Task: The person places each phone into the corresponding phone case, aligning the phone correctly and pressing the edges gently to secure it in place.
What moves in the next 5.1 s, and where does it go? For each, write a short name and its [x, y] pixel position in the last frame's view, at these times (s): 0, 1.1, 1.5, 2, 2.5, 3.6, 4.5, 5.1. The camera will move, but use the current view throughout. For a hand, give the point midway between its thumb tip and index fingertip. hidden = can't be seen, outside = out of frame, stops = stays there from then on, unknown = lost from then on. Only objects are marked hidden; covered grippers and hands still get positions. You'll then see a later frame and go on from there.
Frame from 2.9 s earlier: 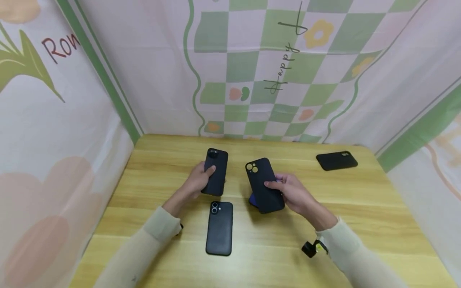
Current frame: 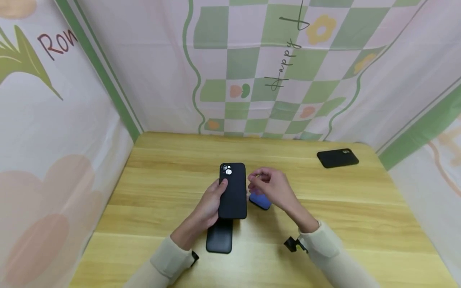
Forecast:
dark gray smartphone: [233, 191] [238, 196] [237, 197] [238, 197] [238, 197] [239, 190] [231, 180] [234, 184]
black case with square camera cutout: [233, 191] [238, 196] [237, 197] [238, 197] [238, 197] [239, 190] [231, 180] [234, 184]
left hand: [239, 178] [246, 184] [246, 185] [246, 184] [247, 184] [242, 187] [234, 178] [237, 182]
right hand: [258, 178] [253, 173] [253, 174] [254, 175] [254, 174] [254, 174] [248, 186] [252, 188]

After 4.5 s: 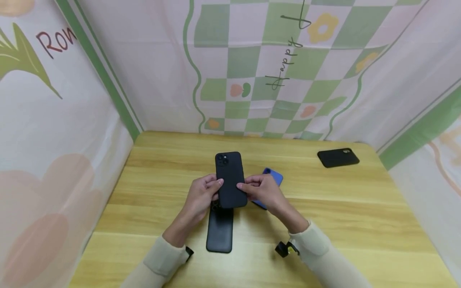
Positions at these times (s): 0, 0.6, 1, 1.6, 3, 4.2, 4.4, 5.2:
dark gray smartphone: [231, 180] [234, 183] [235, 191] [236, 189] [235, 180] stops
black case with square camera cutout: [231, 180] [234, 183] [235, 191] [236, 189] [235, 180] stops
right hand: [248, 186] [252, 188] [256, 195] [257, 188] [264, 176] [266, 180] [267, 180] [264, 177]

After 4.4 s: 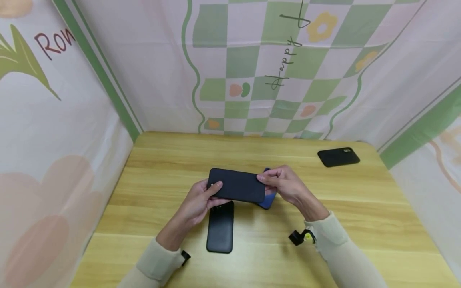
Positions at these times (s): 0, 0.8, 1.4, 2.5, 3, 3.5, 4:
dark gray smartphone: [237, 185] [235, 183] [233, 179] [231, 177] [232, 177] [232, 177] [230, 173]
black case with square camera cutout: [237, 185] [235, 183] [233, 179] [231, 177] [232, 177] [232, 177] [230, 173]
left hand: [233, 180] [232, 178] [229, 175] [229, 173] [229, 173] [228, 173] [226, 169]
right hand: [267, 180] [264, 177] [263, 182] [259, 188] [264, 190] [267, 191] [259, 186]

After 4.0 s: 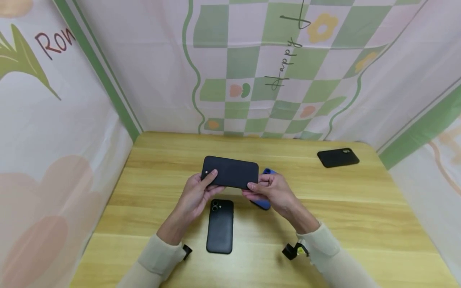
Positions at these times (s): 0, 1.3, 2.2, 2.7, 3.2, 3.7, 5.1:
dark gray smartphone: [230, 173] [223, 176] [214, 174] [211, 176] stops
black case with square camera cutout: [230, 173] [223, 176] [214, 174] [211, 176] stops
left hand: [227, 170] [228, 173] [221, 167] [219, 172] [216, 173] [214, 172] [274, 185]
right hand: [259, 187] [242, 174] [232, 179] [236, 179] [280, 163] [324, 157] [330, 157]

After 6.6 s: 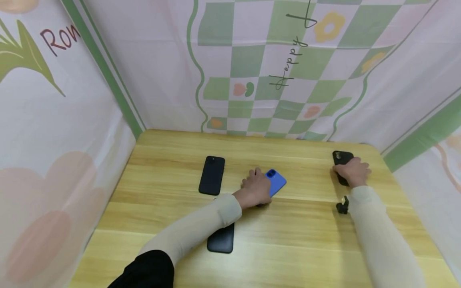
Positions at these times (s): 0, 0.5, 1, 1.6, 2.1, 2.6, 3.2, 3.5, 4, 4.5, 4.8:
blue smartphone: [271, 186] [271, 188] [270, 189] [267, 186] [259, 177] [253, 176] [249, 181] [247, 184] [252, 186] [252, 182] [251, 182]
black case with vertical camera cutout: [344, 166] [345, 169] [343, 169] [335, 169] [318, 171] [297, 175] [277, 177] [266, 178] [253, 179] [252, 181] [251, 181]
left hand: [276, 194] [276, 191] [276, 184] [274, 178] [268, 171] [260, 167] [252, 171] [255, 169] [257, 169] stops
right hand: [356, 166] [357, 169] [356, 166] [349, 170] [328, 170] [309, 173] [289, 176] [278, 177] [266, 176] [265, 180] [266, 181]

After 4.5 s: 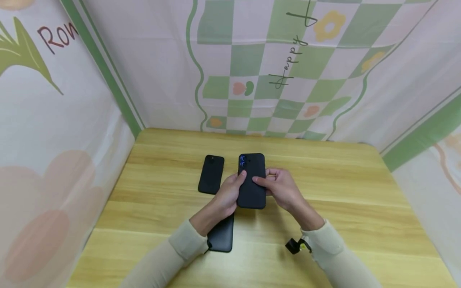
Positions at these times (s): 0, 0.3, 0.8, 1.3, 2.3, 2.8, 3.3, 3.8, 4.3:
blue smartphone: [251, 182] [251, 182] [250, 183] [253, 185] [254, 187] [254, 188] [254, 188] [249, 178] [245, 173]
black case with vertical camera cutout: [251, 181] [251, 181] [250, 183] [253, 185] [254, 187] [254, 188] [254, 188] [249, 178] [245, 173]
left hand: [258, 171] [258, 171] [260, 172] [262, 175] [263, 176] [264, 180] [261, 181] [254, 174] [250, 170]
right hand: [264, 180] [266, 180] [275, 162] [270, 164] [271, 165] [272, 166] [271, 167] [266, 176] [263, 186]

